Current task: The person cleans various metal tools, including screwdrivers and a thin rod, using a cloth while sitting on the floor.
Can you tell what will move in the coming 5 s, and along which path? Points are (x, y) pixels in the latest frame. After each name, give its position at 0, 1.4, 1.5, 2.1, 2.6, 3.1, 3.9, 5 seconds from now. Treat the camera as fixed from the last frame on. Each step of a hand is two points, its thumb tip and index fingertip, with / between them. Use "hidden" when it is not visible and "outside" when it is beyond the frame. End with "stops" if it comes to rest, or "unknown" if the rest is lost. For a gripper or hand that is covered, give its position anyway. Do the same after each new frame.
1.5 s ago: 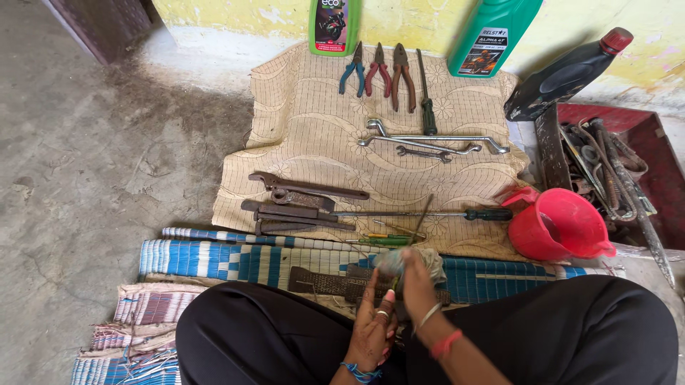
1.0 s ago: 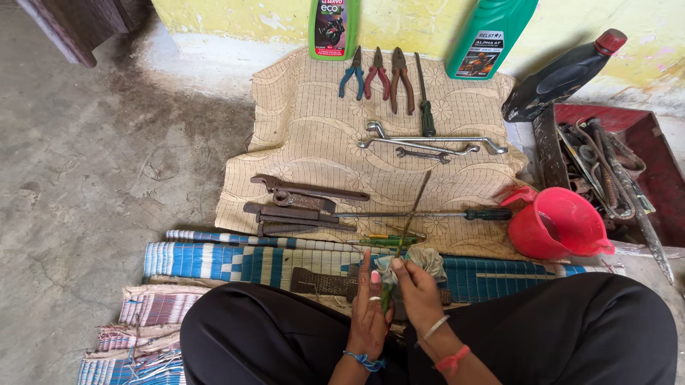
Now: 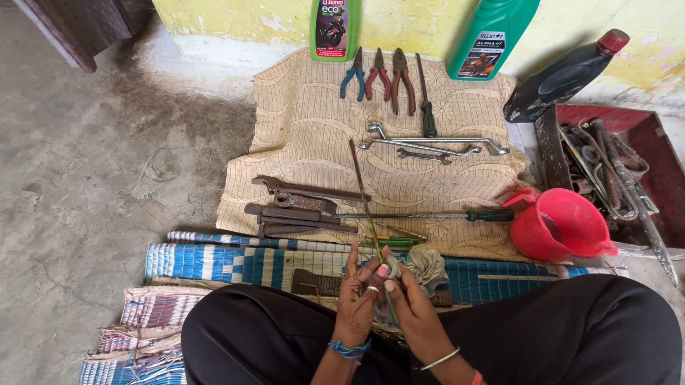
long green-handled screwdriver: (375, 237) (357, 268) (357, 268) (357, 277) (351, 265) (353, 265) (351, 264) (347, 268)
grey cleaning cloth with teal spots: (385, 280) (375, 310) (373, 313) (370, 298) stops
left hand: (381, 278)/(384, 255) (370, 275)/(373, 271) (369, 275)/(371, 267) (357, 271)/(363, 254) (354, 270)/(361, 254) (350, 273)/(361, 250) (348, 271)/(359, 251) (348, 267)/(364, 254)
right hand: (390, 282)/(382, 262) (382, 282)/(370, 288) (383, 283)/(368, 288) (383, 294)/(373, 290) (372, 292)/(366, 287) (377, 293)/(365, 281) (366, 298)/(366, 286) (371, 285)/(360, 279)

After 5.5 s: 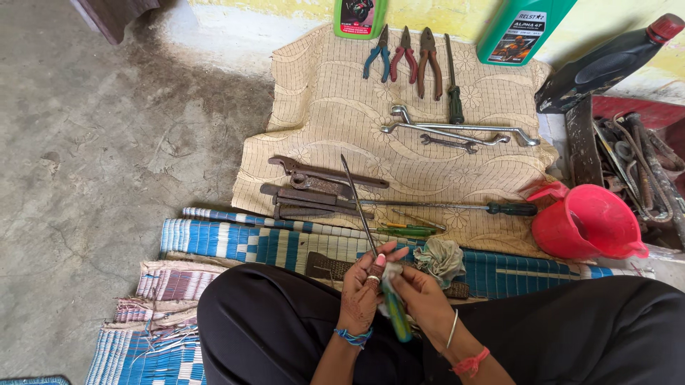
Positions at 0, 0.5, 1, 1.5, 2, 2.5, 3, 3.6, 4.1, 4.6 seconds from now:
long green-handled screwdriver: (374, 249) (368, 248) (369, 252) (364, 249) (373, 260) (368, 255) (360, 262) (342, 244) (343, 247) (355, 249)
grey cleaning cloth with teal spots: (390, 282) (384, 280) (388, 282) (387, 277) (386, 273) (382, 281) (377, 278) (426, 259) (387, 270) (396, 296)
left hand: (381, 259)/(394, 245) (371, 251)/(383, 233) (366, 249)/(378, 229) (370, 253)/(379, 238) (376, 260)/(386, 246) (370, 254)/(384, 247) (349, 251)/(365, 237) (359, 255)/(358, 247) (361, 258)/(356, 250) (354, 253)/(357, 252)
right hand: (393, 277)/(381, 275) (393, 273)/(378, 272) (398, 278)/(389, 274) (393, 279)/(383, 271) (388, 270)/(379, 270) (386, 276)/(376, 271) (383, 277)/(372, 270) (421, 268)/(425, 262) (390, 287)/(396, 263) (400, 274)/(388, 296)

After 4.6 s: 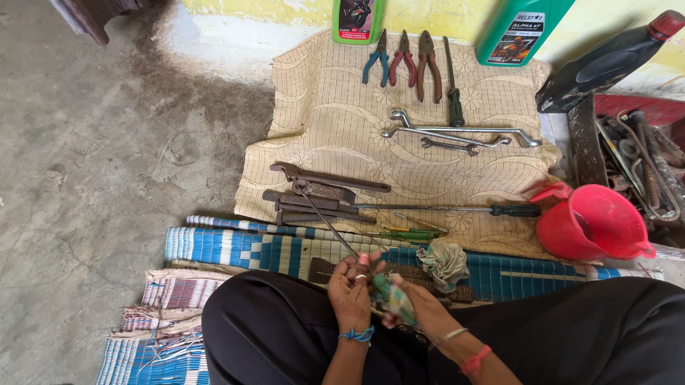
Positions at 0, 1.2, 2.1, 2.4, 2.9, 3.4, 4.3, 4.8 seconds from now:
long green-handled screwdriver: (354, 255) (363, 252) (361, 260) (365, 254) (341, 247) (330, 252) (323, 252) (337, 255)
grey cleaning cloth with teal spots: (396, 301) (385, 300) (387, 319) (380, 300) (382, 296) (372, 305) (393, 273) (386, 288)
left hand: (354, 259)/(356, 257) (371, 266)/(390, 274) (360, 261)/(378, 272) (364, 265)/(385, 273) (357, 258)/(372, 265) (336, 259)/(350, 261) (354, 264)/(356, 247) (355, 266)/(359, 248)
right hand: (399, 279)/(389, 301) (386, 271)/(374, 301) (385, 302)/(373, 301) (379, 272)/(368, 300) (383, 290)/(397, 293) (367, 307)/(363, 282) (394, 269)/(385, 274) (387, 297)/(391, 275)

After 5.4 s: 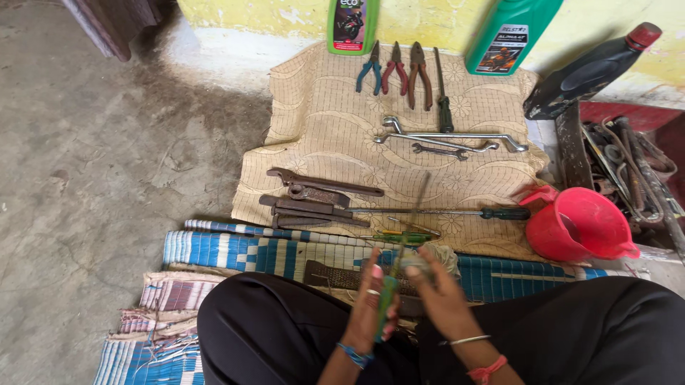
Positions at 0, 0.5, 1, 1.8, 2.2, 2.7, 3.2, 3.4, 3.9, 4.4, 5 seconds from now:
long green-handled screwdriver: (400, 257) (419, 252) (428, 256) (430, 252) (429, 254) (440, 267) (440, 263) (442, 270) (445, 270) (453, 272) (453, 274)
grey cleaning cloth with teal spots: (415, 267) (411, 280) (414, 278) (415, 272) (423, 262) (468, 222) (476, 218) (475, 219) (479, 218) (494, 218) (491, 218)
left hand: (373, 275)/(375, 249) (395, 285)/(379, 252) (406, 292)/(384, 254) (400, 288)/(392, 255) (406, 285)/(394, 256) (416, 296)/(406, 261) (411, 299)/(395, 263) (415, 303)/(396, 263) (420, 302)/(402, 265) stops
right hand: (412, 270)/(416, 249) (420, 280)/(415, 277) (420, 283)/(415, 278) (416, 282)/(408, 280) (423, 262)/(414, 260) (473, 210)/(471, 214) (489, 214)/(476, 219) (474, 217)/(471, 223) (473, 219)/(475, 226) (501, 209)/(500, 229) (491, 207)/(490, 225)

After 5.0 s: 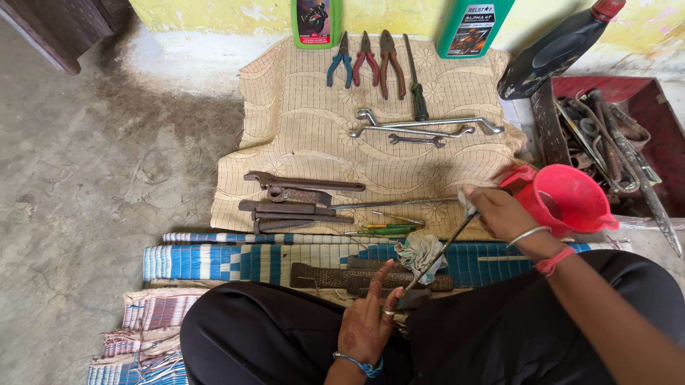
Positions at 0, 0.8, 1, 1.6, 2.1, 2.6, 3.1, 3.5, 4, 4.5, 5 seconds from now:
long green-handled screwdriver: (433, 263) (418, 241) (426, 252) (427, 258) (410, 257) (427, 255) (420, 255) (421, 263) (418, 247) (424, 260) (409, 240)
grey cleaning cloth with teal spots: (468, 203) (403, 262) (410, 265) (453, 207) (410, 246) (457, 204) (420, 251) (441, 224) (408, 263) (424, 244) (452, 248)
left hand: (401, 291)/(383, 256) (387, 276)/(390, 258) (396, 284)/(378, 253) (389, 279)/(392, 262) (379, 265)/(394, 264) (399, 284)/(378, 257) (399, 290)/(373, 257) (395, 286)/(380, 256) (392, 278)/(380, 252) (396, 294)/(374, 257) (388, 281)/(370, 252)
right hand: (467, 192)/(467, 210) (404, 258)/(389, 257) (409, 264)/(397, 268) (458, 196)/(449, 191) (418, 245)/(399, 260) (461, 195)/(452, 202) (425, 240)/(410, 250) (453, 214)/(442, 223) (416, 257)/(397, 267) (443, 232)/(426, 241) (459, 240)/(457, 237)

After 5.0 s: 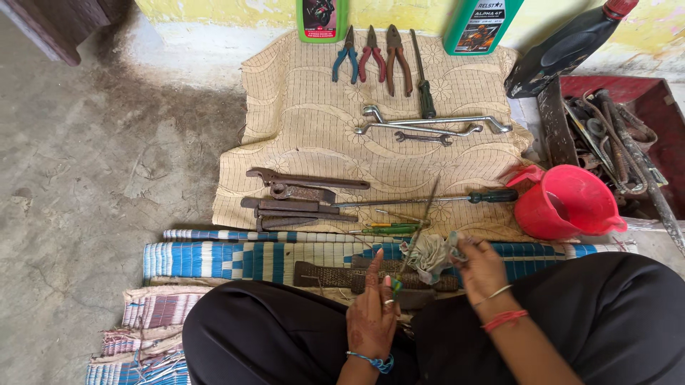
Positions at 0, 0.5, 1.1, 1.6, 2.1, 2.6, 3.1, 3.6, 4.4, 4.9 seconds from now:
long green-handled screwdriver: (414, 241) (398, 231) (396, 229) (360, 224) (346, 225) (345, 228) (349, 229) (334, 253) (339, 231) (339, 232)
grey cleaning cloth with teal spots: (456, 249) (430, 256) (415, 263) (413, 262) (407, 264) (410, 268) (423, 267) (410, 265) (400, 278) (409, 267)
left hand: (392, 282)/(374, 252) (412, 279)/(392, 270) (404, 279)/(396, 268) (377, 275)/(375, 265) (364, 266)/(364, 262) (363, 266)/(365, 263) (383, 270)/(369, 264) (355, 264)/(351, 260) (374, 268)/(361, 256) (373, 267)/(360, 257)
right hand: (464, 241)/(461, 239) (451, 236)/(438, 246) (420, 257)/(407, 264) (440, 244)/(435, 247) (438, 251)/(439, 249) (445, 246)/(445, 247) (464, 236)/(464, 239) (487, 225)/(460, 223) (407, 266)/(410, 268) (426, 268)/(420, 243)

